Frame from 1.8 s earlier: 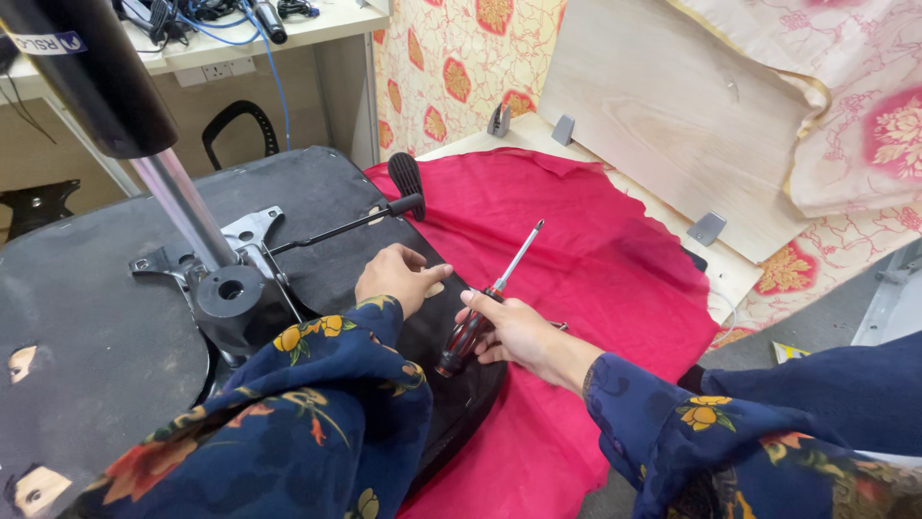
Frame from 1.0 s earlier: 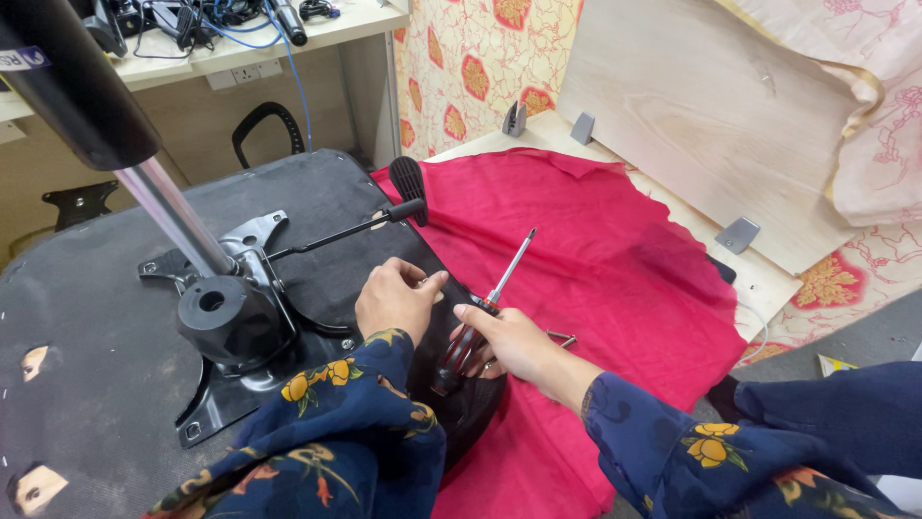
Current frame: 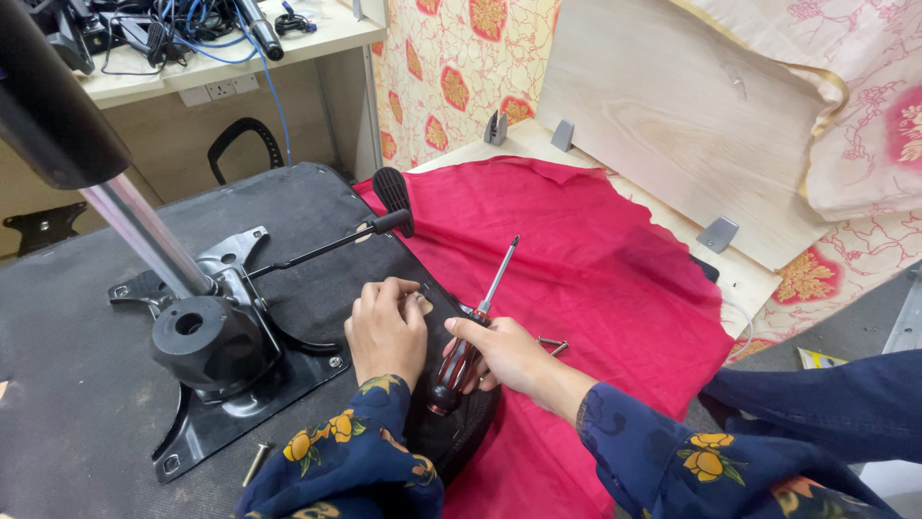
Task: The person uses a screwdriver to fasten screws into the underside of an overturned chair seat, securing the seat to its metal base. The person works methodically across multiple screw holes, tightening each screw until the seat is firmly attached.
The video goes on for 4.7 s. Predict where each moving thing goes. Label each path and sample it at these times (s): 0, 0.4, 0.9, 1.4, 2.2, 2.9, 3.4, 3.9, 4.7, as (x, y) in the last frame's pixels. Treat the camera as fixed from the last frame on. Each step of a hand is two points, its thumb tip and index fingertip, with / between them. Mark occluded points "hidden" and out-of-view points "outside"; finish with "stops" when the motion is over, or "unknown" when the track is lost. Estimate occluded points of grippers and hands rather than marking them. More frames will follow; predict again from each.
left hand: (413, 294)/(414, 290) (424, 293)/(415, 265) (423, 293)/(418, 274) (422, 287)/(410, 282) (424, 288)/(406, 287) (420, 294)/(411, 288) (423, 294)/(406, 285) (424, 298)/(421, 283) (422, 295)/(412, 280)

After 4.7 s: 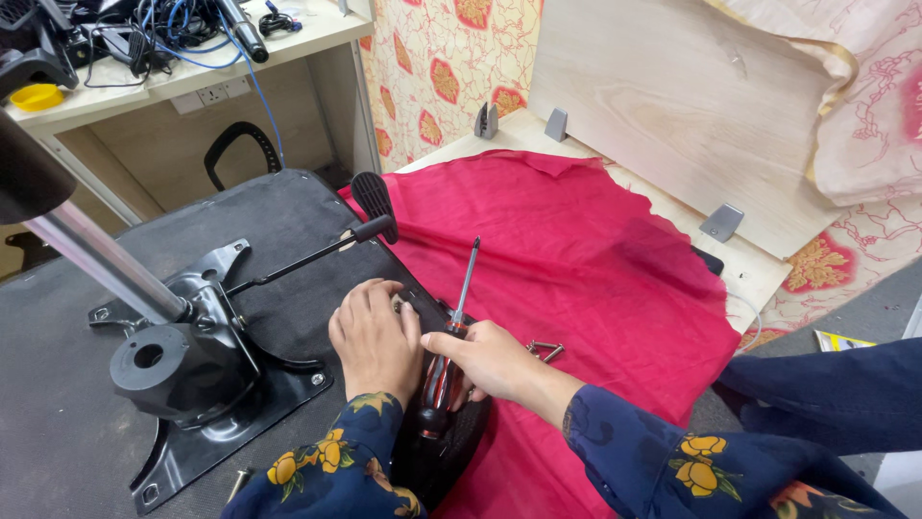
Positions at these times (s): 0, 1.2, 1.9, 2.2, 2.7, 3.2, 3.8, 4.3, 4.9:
red and black handled screwdriver: (454, 330) (455, 330) (457, 329) (457, 329) (458, 329) (442, 270) (418, 254) (405, 255) (389, 254)
right hand: (429, 340)/(435, 370) (430, 339)/(436, 365) (431, 339)/(437, 368) (431, 339)/(438, 368) (430, 339)/(440, 371) (452, 290)/(454, 267) (410, 230)/(424, 195) (394, 210)/(382, 172) (369, 198)/(352, 183)

